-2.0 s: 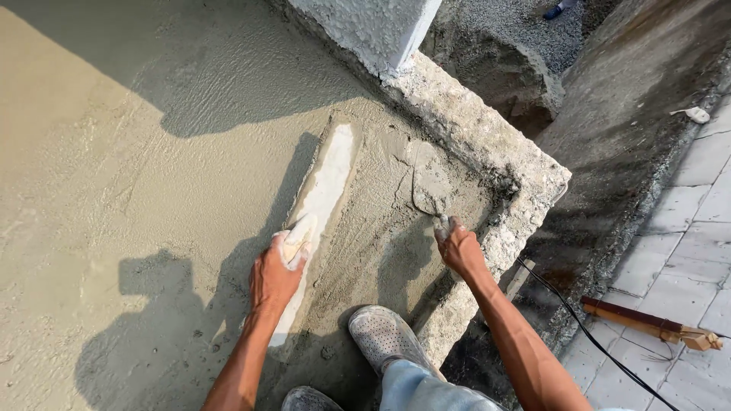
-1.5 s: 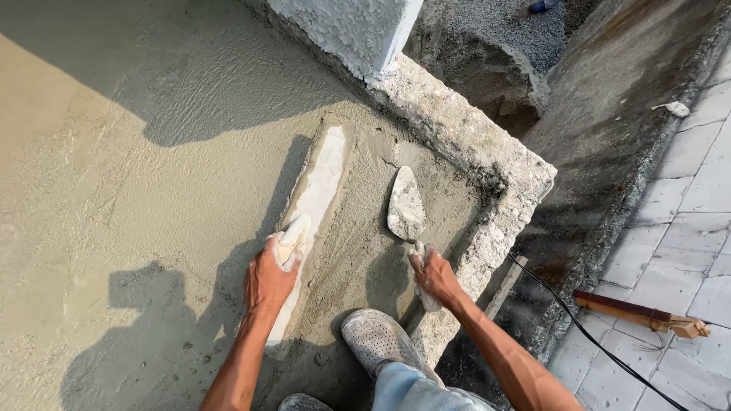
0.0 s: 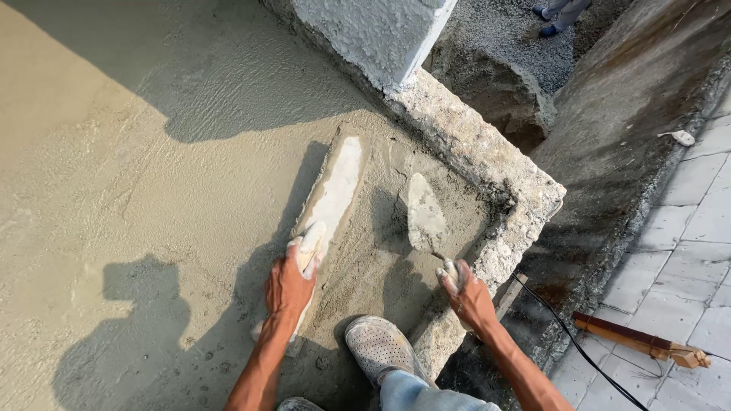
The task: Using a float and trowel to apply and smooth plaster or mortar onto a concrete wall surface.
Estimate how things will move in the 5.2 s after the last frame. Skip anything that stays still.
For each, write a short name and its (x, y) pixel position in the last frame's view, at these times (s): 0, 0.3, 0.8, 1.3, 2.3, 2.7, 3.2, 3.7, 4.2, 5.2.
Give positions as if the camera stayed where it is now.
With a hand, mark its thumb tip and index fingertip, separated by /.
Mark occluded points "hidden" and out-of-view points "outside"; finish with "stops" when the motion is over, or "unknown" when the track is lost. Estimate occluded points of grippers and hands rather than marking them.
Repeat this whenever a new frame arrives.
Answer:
long rectangular plastering float: (316, 232) (337, 240) (343, 218) (325, 210) (351, 145) (350, 208) (358, 136) (363, 157) (364, 168) (310, 207)
pointed trowel with wooden handle: (427, 225) (484, 206) (301, 192) (295, 207) (55, 325) (69, 333) (57, 328) (50, 345) (81, 329) (85, 327)
left hand: (315, 258)/(297, 237) (333, 265)/(326, 234) (334, 249)/(343, 236) (335, 252)/(349, 255) (125, 377)/(134, 363) (141, 384)/(140, 365) (132, 399)/(134, 393) (131, 393)/(143, 386) (142, 390)/(148, 384) (150, 386)/(157, 383)
right hand: (443, 273)/(454, 263) (478, 255)/(487, 259) (353, 255)/(353, 235) (347, 235)/(348, 208) (377, 152)/(373, 141) (380, 210)/(376, 191) (379, 154)/(387, 139) (381, 164)/(386, 147) (385, 169)/(385, 156) (352, 212)/(341, 196)

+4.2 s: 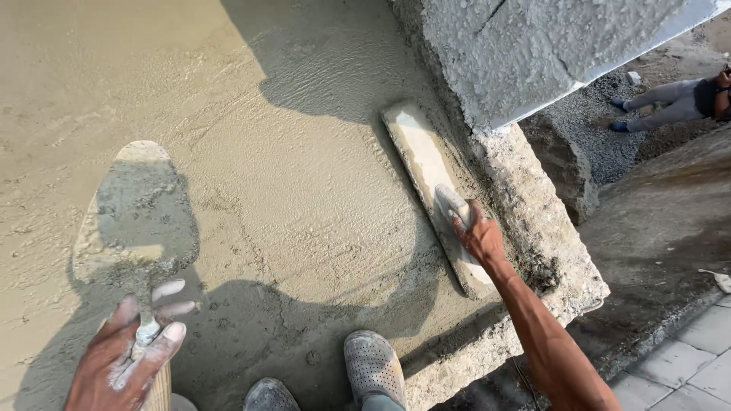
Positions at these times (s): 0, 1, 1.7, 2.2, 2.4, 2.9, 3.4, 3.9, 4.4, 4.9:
long rectangular plastering float: (441, 200) (378, 214) (401, 184) (373, 173) (391, 163) (313, 195) (315, 177) (382, 173) (264, 226) (113, 279)
pointed trowel with wooden handle: (139, 240) (143, 239) (152, 238) (124, 259) (77, 306) (48, 336) (50, 323) (66, 320) (63, 327) (57, 322)
left hand: (170, 328)/(173, 322) (177, 327)/(180, 324) (187, 330)/(190, 330) (166, 360)/(158, 345) outside/(143, 386) outside/(116, 405) (126, 405)/(128, 396) (136, 403)/(135, 395) (139, 405)/(144, 397) (151, 385)/(160, 376)
right hand: (462, 211)/(467, 199) (415, 238)/(411, 218) (414, 197)/(421, 195) (385, 196)/(398, 181) (397, 177)/(410, 168) (326, 209)/(336, 199) (343, 202)/(350, 185) (394, 195)/(407, 183) (281, 248)/(294, 227) (172, 352)/(181, 306)

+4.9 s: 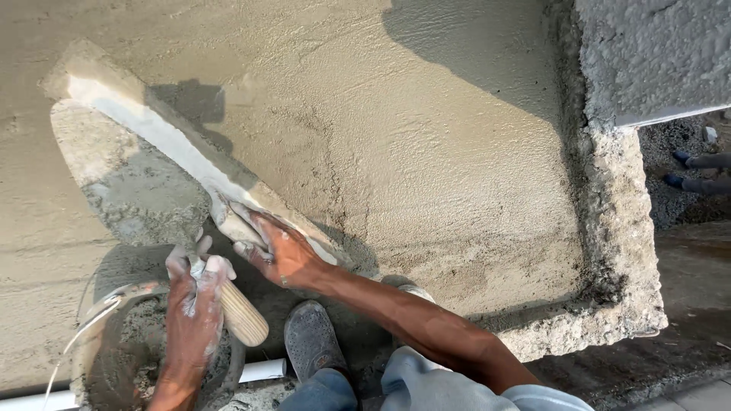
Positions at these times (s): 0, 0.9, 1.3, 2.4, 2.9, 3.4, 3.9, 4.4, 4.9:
long rectangular plastering float: (203, 169) (88, 281) outside outside (106, 388) (321, 196) (325, 213) (269, 234) (323, 201)
pointed trowel with wooden handle: (148, 194) (5, 287) (151, 311) (163, 359) (460, 252) (455, 275) (426, 276) (432, 226) (461, 268)
left hand: (219, 281)/(225, 275) (107, 372)/(74, 319) outside outside unknown
right hand: (241, 256)/(254, 216) (197, 363)/(153, 324) (260, 316)/(243, 280) (221, 310)/(211, 286) (551, 275)/(533, 267) (537, 289)/(516, 296) (482, 264)/(460, 259) (499, 256)/(487, 257) (546, 280)/(532, 270)

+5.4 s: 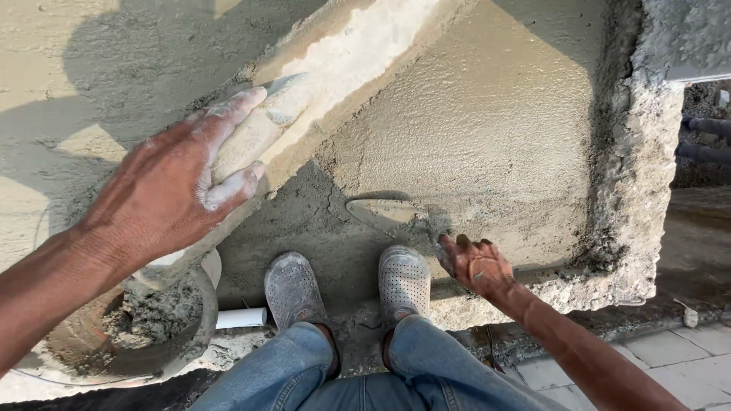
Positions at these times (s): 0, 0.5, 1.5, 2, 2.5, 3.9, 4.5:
long rectangular plastering float: (306, 97) (390, 135) (365, 162) (406, 197) (389, 205) (366, 201) (409, 139)
pointed trowel with wooden handle: (402, 221) (511, 226) (569, 223) (610, 208) (620, 187) (648, 189) (636, 188)
left hand: (260, 177)/(248, 91) (345, 179)/(353, 135) (311, 179)/(345, 159) (367, 212)/(405, 198) (358, 206)/(392, 203) (338, 204)/(359, 200) (374, 155)/(406, 135)
right hand: (457, 257)/(445, 243) (518, 297)/(520, 281) (529, 272)/(527, 277) (547, 255)/(543, 262) (551, 239)/(544, 244) (572, 239)/(563, 242) (567, 233)/(557, 235)

